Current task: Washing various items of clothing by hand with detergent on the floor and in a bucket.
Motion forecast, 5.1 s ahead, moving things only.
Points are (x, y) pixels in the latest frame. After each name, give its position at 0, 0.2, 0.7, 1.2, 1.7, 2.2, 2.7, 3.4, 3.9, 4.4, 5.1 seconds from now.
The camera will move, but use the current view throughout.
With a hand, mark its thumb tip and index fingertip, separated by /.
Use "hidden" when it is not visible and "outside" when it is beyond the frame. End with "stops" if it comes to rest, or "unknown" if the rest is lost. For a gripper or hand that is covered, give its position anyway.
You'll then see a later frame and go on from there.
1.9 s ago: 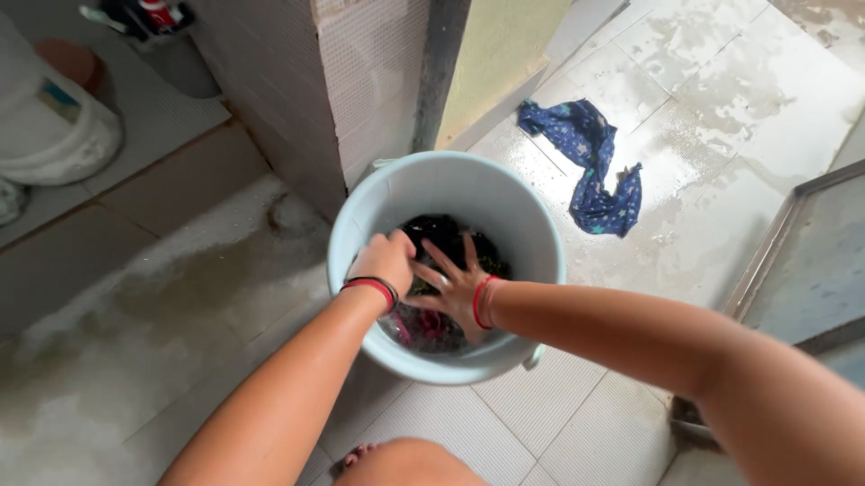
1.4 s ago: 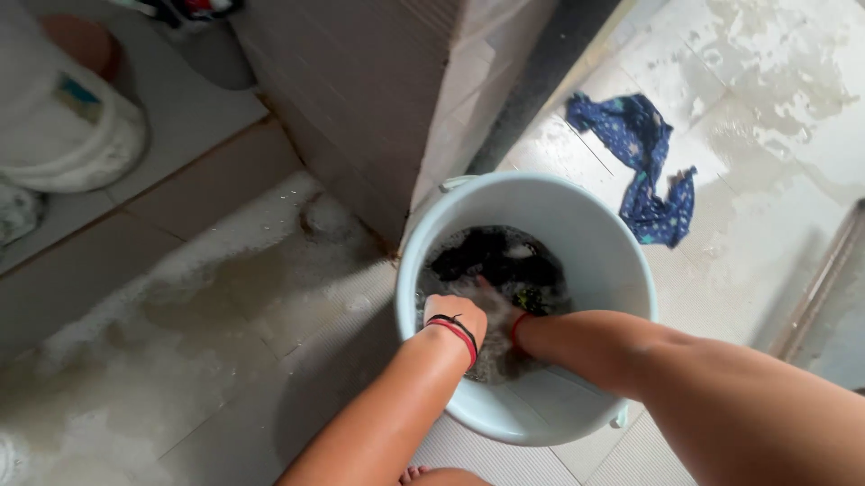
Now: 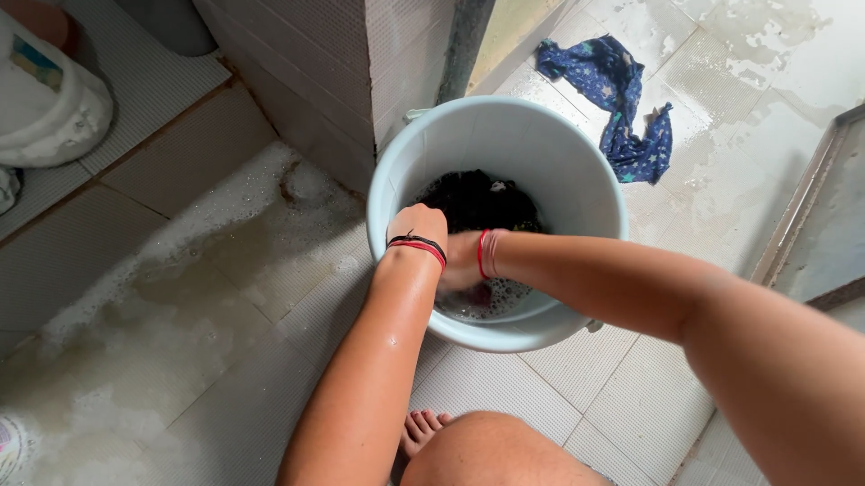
dark green and yellow patterned cloth: (453, 250) (462, 231) (447, 254) (447, 244) (464, 234) (468, 157) (353, 186) (243, 353) (231, 353) (228, 350) (297, 395)
left hand: (429, 247)/(429, 237) (426, 237)/(427, 235) (418, 244)/(417, 238) (420, 239)/(419, 236) (440, 261)/(432, 219) (470, 179)/(449, 142) (329, 218)/(320, 135) (225, 355)/(208, 353) (229, 350)/(212, 347) (216, 345)/(197, 339) (293, 392)/(279, 382)
right hand: (439, 288)/(422, 283) (447, 219)/(461, 217) (449, 259)/(421, 223) (451, 262)/(435, 239) (457, 248)/(484, 235) (516, 171)/(512, 135) (374, 253)/(360, 156) (248, 342)/(250, 317) (239, 351)/(233, 335) (234, 339)/(235, 333) (291, 385)/(294, 369)

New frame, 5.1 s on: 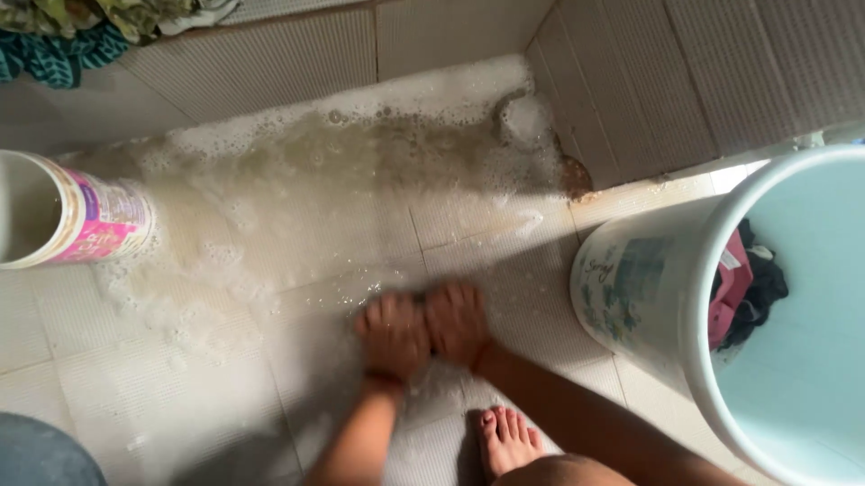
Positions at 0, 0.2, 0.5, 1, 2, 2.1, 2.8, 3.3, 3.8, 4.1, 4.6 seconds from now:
dark green and yellow patterned cloth: (422, 319) (409, 266) (424, 309) (416, 301) (403, 295) (406, 299) (421, 224) (422, 226) (422, 235) (438, 283) (438, 277)
left hand: (418, 314)/(406, 295) (403, 241)/(388, 222) (427, 327)/(415, 302) (419, 303)/(408, 282) (401, 302)/(393, 286) (409, 305)/(396, 285) (415, 226)/(402, 206) (414, 229)/(406, 207) (415, 228)/(404, 212) (436, 292)/(420, 275) (432, 260)/(420, 240)
right hand: (426, 308)/(430, 294) (411, 236)/(424, 226) (424, 329)/(426, 310) (419, 302)/(422, 285) (411, 296)/(414, 290) (416, 304)/(418, 295) (429, 225)/(434, 215) (428, 225)/(432, 217) (431, 231)/(432, 221) (441, 282)/(444, 268) (437, 233)/(445, 216)

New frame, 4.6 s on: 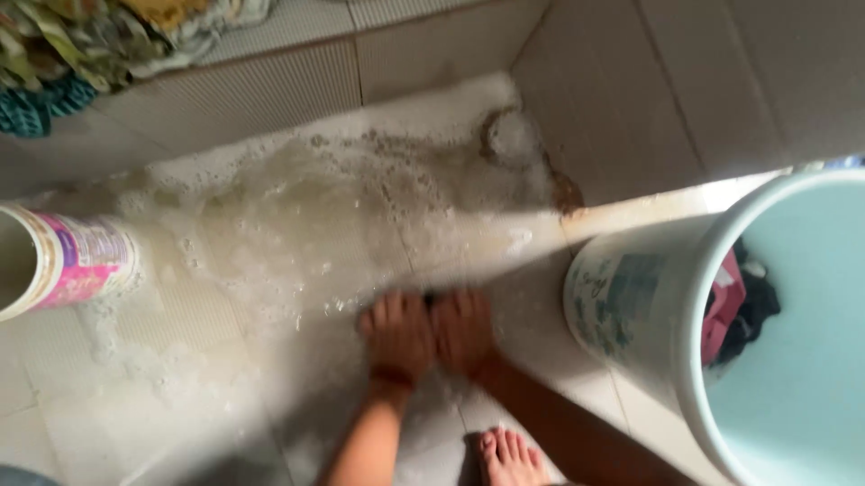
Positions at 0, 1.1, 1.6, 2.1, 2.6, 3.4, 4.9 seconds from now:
dark green and yellow patterned cloth: (428, 316) (426, 261) (432, 264) (429, 276) (440, 276) (443, 284) (432, 260)
left hand: (422, 298)/(408, 277) (420, 255)/(401, 238) (425, 255)/(411, 241) (426, 273)/(411, 265) (434, 276)/(422, 257) (442, 272)/(427, 260) (431, 261)/(422, 246)
right hand: (426, 273)/(433, 254) (428, 257)/(442, 242) (432, 256)/(440, 249) (433, 266)/(442, 258) (447, 266)/(451, 262) (454, 275)/(454, 265) (440, 256)/(441, 245)

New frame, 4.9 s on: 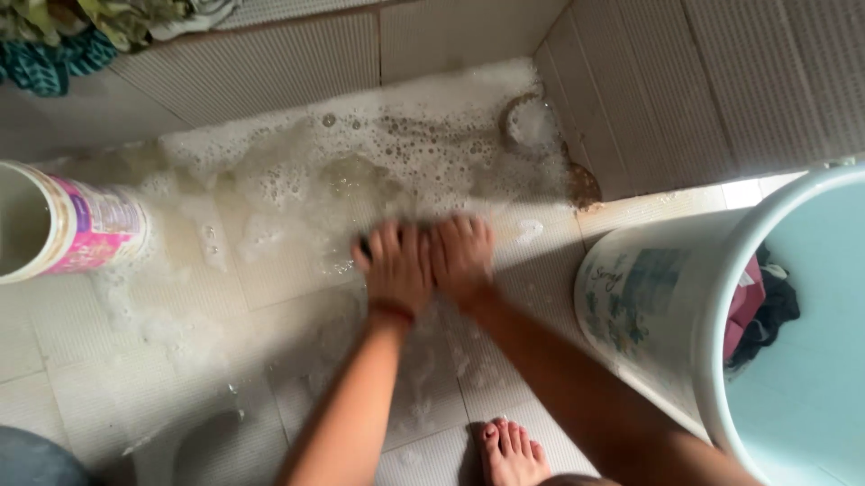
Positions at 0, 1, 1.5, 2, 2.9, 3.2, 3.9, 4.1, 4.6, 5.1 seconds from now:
dark green and yellow patterned cloth: (423, 251) (426, 249) (424, 234) (422, 236) (425, 248) (428, 305) (425, 317) (428, 288) (525, 254) (436, 253)
left hand: (423, 252)/(414, 236) (423, 246)/(412, 226) (420, 231)/(410, 216) (418, 225)/(407, 208) (416, 231)/(407, 222) (424, 297)/(413, 280) (420, 329)/(411, 285) (433, 286)/(428, 260) (452, 348)/(528, 273) (441, 236)/(444, 223)
right hand: (431, 247)/(433, 236) (429, 246)/(433, 238) (433, 234)/(431, 222) (431, 231)/(432, 220) (429, 237)/(435, 223) (430, 305)/(433, 292) (436, 330)/(423, 292) (440, 317)/(433, 279) (490, 310)/(493, 307) (436, 284)/(441, 266)

